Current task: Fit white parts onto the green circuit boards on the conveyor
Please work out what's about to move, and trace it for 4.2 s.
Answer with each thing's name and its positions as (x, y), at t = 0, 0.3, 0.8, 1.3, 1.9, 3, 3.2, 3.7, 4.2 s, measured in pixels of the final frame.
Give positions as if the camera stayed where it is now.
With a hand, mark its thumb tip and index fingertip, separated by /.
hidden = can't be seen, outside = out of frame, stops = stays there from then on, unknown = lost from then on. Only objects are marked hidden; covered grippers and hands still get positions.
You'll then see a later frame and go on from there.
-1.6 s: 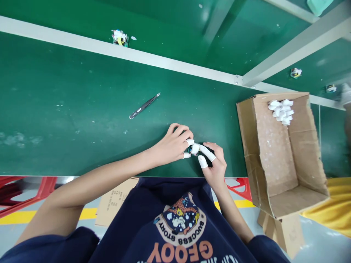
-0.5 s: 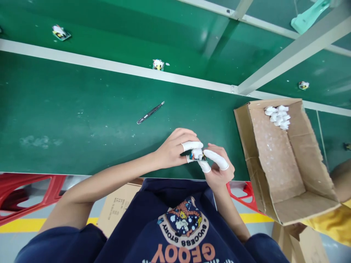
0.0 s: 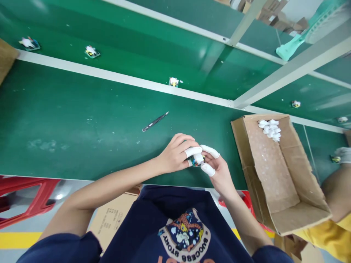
green circuit board: (197, 160) (194, 163) (201, 104) (258, 92) stops
green circuit board: (174, 83) (174, 83) (174, 83) (195, 81) (187, 152) (191, 148) (196, 149) (197, 154) (200, 158)
green circuit board: (92, 53) (92, 53) (92, 53) (92, 53) (92, 53) (194, 132) (198, 139) stops
small white plastic part: (199, 159) (196, 161) (202, 102) (259, 91) stops
left hand: (198, 160)/(201, 152) (195, 160)/(200, 153) (186, 147)/(187, 126) (182, 143)/(188, 133) (183, 137)/(188, 129) (182, 148)/(182, 144) (184, 151)/(183, 144) (185, 156)/(187, 147) (191, 161)/(193, 152)
right hand: (200, 165)/(202, 148) (197, 166)/(194, 155) (199, 111)/(200, 106) (192, 87)/(196, 83) (191, 151)/(183, 151) (200, 133)/(189, 125) (229, 135)/(223, 124) (276, 133)/(273, 130) (275, 132)/(279, 132)

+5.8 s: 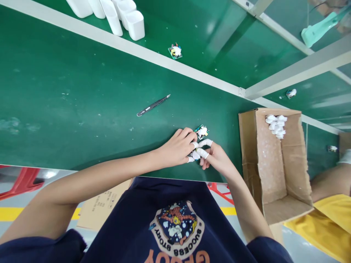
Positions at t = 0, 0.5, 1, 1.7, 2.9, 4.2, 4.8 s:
right hand: (196, 152)/(198, 150) (202, 150)/(197, 149) (194, 158)/(194, 152) (193, 155)/(201, 158) (194, 157)/(200, 158) (196, 158)/(197, 150) (198, 157)/(197, 149)

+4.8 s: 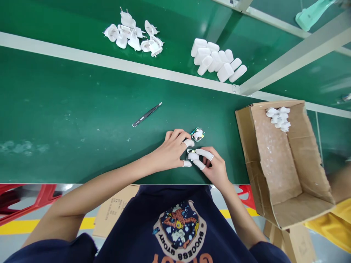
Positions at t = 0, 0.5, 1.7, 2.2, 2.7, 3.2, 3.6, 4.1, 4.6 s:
left hand: (191, 160)/(192, 150) (187, 156)/(189, 152) (183, 150)/(186, 150) (183, 152)/(186, 152) (185, 154)/(186, 155) (186, 156)/(188, 157) (188, 156)/(188, 156) (190, 162)/(189, 153) (187, 162)/(191, 159)
right hand: (196, 160)/(195, 152) (193, 160)/(193, 153) (193, 160)/(191, 150) (195, 161)/(195, 147) (194, 160)/(196, 155) (195, 154)/(196, 154) (192, 160)/(196, 154) (199, 167)/(198, 156) (197, 165)/(198, 162)

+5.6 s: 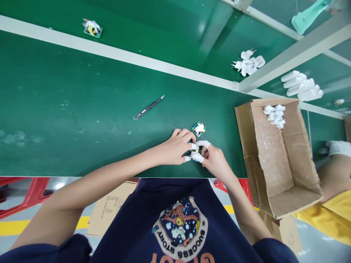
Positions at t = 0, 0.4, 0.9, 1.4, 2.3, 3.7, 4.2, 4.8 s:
green circuit board: (195, 153) (194, 154) (195, 155) (196, 154) (196, 153) (213, 65) (237, 63) (237, 63)
green circuit board: (199, 129) (199, 129) (199, 129) (199, 129) (199, 129) (193, 132) (192, 136) (193, 137)
green circuit board: (93, 28) (93, 28) (93, 28) (93, 28) (93, 28) (93, 28) (191, 54) (202, 118)
small white plastic part: (195, 156) (193, 155) (195, 155) (197, 155) (196, 156) (215, 49) (281, 66) (281, 66)
left hand: (187, 155)/(193, 152) (186, 155)/(194, 151) (187, 155)/(191, 152) (188, 155)/(192, 152) (187, 154)/(192, 152) (183, 147)/(195, 132) (187, 153)/(189, 144) (187, 146)/(194, 132)
right hand: (193, 154)/(196, 150) (194, 151)/(198, 149) (198, 155)/(197, 141) (198, 155)/(196, 143) (195, 155)/(195, 148) (210, 64)/(213, 69) (193, 66)/(189, 60) (250, 109)/(248, 109)

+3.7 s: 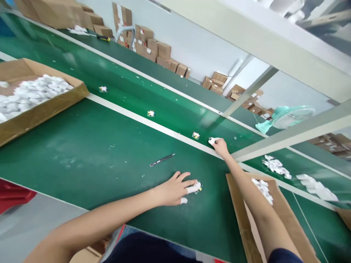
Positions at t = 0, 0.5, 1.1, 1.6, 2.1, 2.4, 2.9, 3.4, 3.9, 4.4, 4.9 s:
green circuit board: (213, 142) (268, 174) stops
green circuit board: (197, 187) (196, 191) (196, 193) (197, 196) (198, 198) (198, 200) (199, 205) (199, 204) (199, 206) (199, 205) (200, 208)
green circuit board: (196, 136) (200, 138) (205, 176) stops
small white plastic part: (213, 140) (268, 173) stops
small white plastic part: hidden hidden hidden hidden hidden (265, 195) (233, 214) (199, 203) (198, 206) (199, 205) (201, 208)
left hand: (187, 200)/(198, 187) (190, 206)/(192, 199) (190, 200)/(198, 187) (193, 201)/(198, 188) (192, 200)/(195, 193) (195, 206)/(197, 194) (196, 208)/(199, 199) (195, 207)/(195, 201) (194, 206)/(193, 201) (195, 204)/(193, 200) (197, 205)/(197, 204)
right hand: (211, 140)/(214, 143) (200, 139)/(198, 135) (241, 178)/(241, 178) (256, 178)/(260, 178) (268, 177)/(263, 175) (266, 196)/(267, 191) (236, 214)/(234, 207) (201, 208)/(200, 200) (199, 203)/(199, 199) (198, 205)/(198, 200) (198, 212)/(199, 202)

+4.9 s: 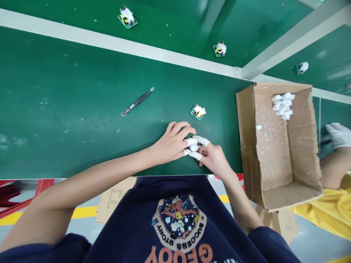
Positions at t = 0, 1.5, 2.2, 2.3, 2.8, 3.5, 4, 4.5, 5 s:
left hand: (189, 147)/(189, 145) (187, 146)/(185, 141) (187, 147)/(188, 137) (187, 147)/(187, 136) (185, 146)/(186, 137) (185, 148)/(186, 142) (187, 146)/(187, 139) stops
right hand: (191, 153)/(192, 142) (191, 145)/(194, 142) (193, 149)/(192, 133) (193, 148)/(191, 135) (191, 149)/(192, 138) (191, 149)/(191, 142) (191, 143)/(192, 136) (189, 141)/(190, 137) (194, 139)/(191, 137)

